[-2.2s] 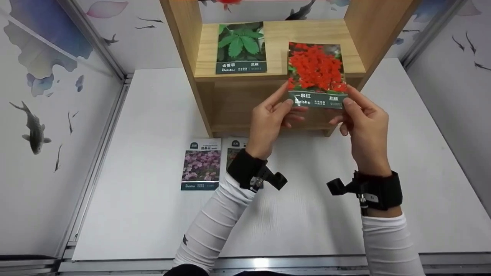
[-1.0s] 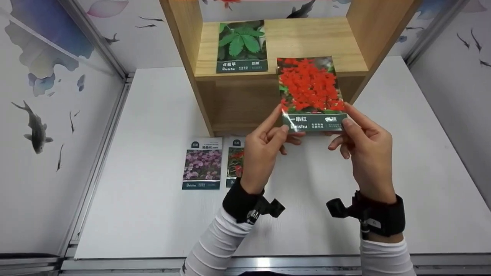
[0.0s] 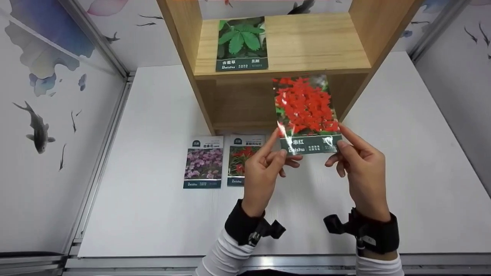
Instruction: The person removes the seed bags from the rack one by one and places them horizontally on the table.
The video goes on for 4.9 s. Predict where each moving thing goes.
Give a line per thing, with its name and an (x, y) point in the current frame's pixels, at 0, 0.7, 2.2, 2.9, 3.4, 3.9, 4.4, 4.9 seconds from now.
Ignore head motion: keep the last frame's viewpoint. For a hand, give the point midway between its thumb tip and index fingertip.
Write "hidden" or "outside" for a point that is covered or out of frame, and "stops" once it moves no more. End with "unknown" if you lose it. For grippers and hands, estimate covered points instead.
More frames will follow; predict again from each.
seed bag with dense red salvia flowers: (308, 114) (302, 125) (291, 149) (289, 156) stops
left hand: (285, 140) (281, 150) (276, 169) (274, 173) (275, 174) stops
right hand: (343, 135) (331, 146) (316, 165) (314, 171) (314, 174) stops

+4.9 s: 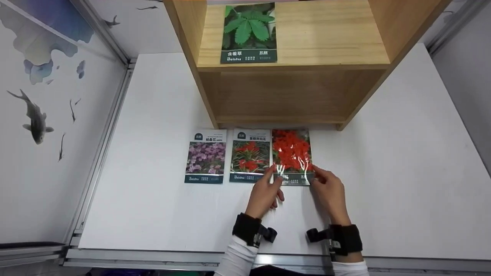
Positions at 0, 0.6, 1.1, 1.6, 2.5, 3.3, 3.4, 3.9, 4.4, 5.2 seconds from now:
left hand: (282, 171) (281, 171) (281, 171) (276, 167) (229, 128) (215, 87) (217, 84) (220, 69) (222, 57) (229, 47)
right hand: (316, 173) (314, 173) (318, 170) (321, 161) (311, 126) (293, 83) (292, 79) (289, 66) (288, 56) (275, 50)

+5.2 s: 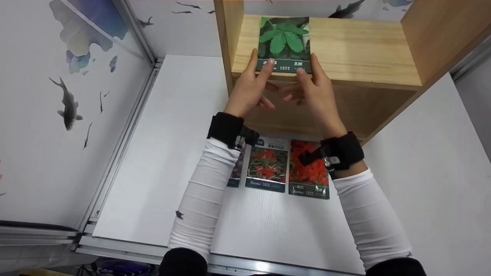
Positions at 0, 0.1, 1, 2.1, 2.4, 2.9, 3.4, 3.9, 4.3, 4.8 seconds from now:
seed bag with green mimosa leaves: (284, 45) (284, 46) (287, 56) (296, 72) (303, 77) (317, 91) (329, 107) (345, 121) (358, 130) (363, 143)
left hand: (266, 55) (266, 55) (264, 70) (272, 88) (277, 94) (289, 112) (299, 128) (317, 146) (331, 155) (339, 164)
right hand: (311, 62) (310, 61) (318, 73) (330, 93) (337, 100) (355, 117) (367, 134) (385, 149) (395, 160) (394, 171)

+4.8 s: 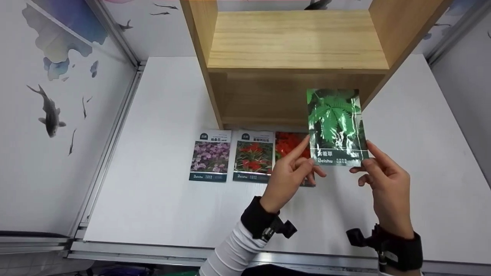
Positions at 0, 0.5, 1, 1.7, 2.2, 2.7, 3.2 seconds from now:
seed bag with green mimosa leaves: (337, 127) (337, 140) (336, 148) (337, 157) (337, 159) stops
left hand: (315, 149) (318, 158) (320, 164) (324, 171) stops
right hand: (368, 153) (363, 162) (361, 169) (359, 177) (362, 176) (360, 176) (360, 173)

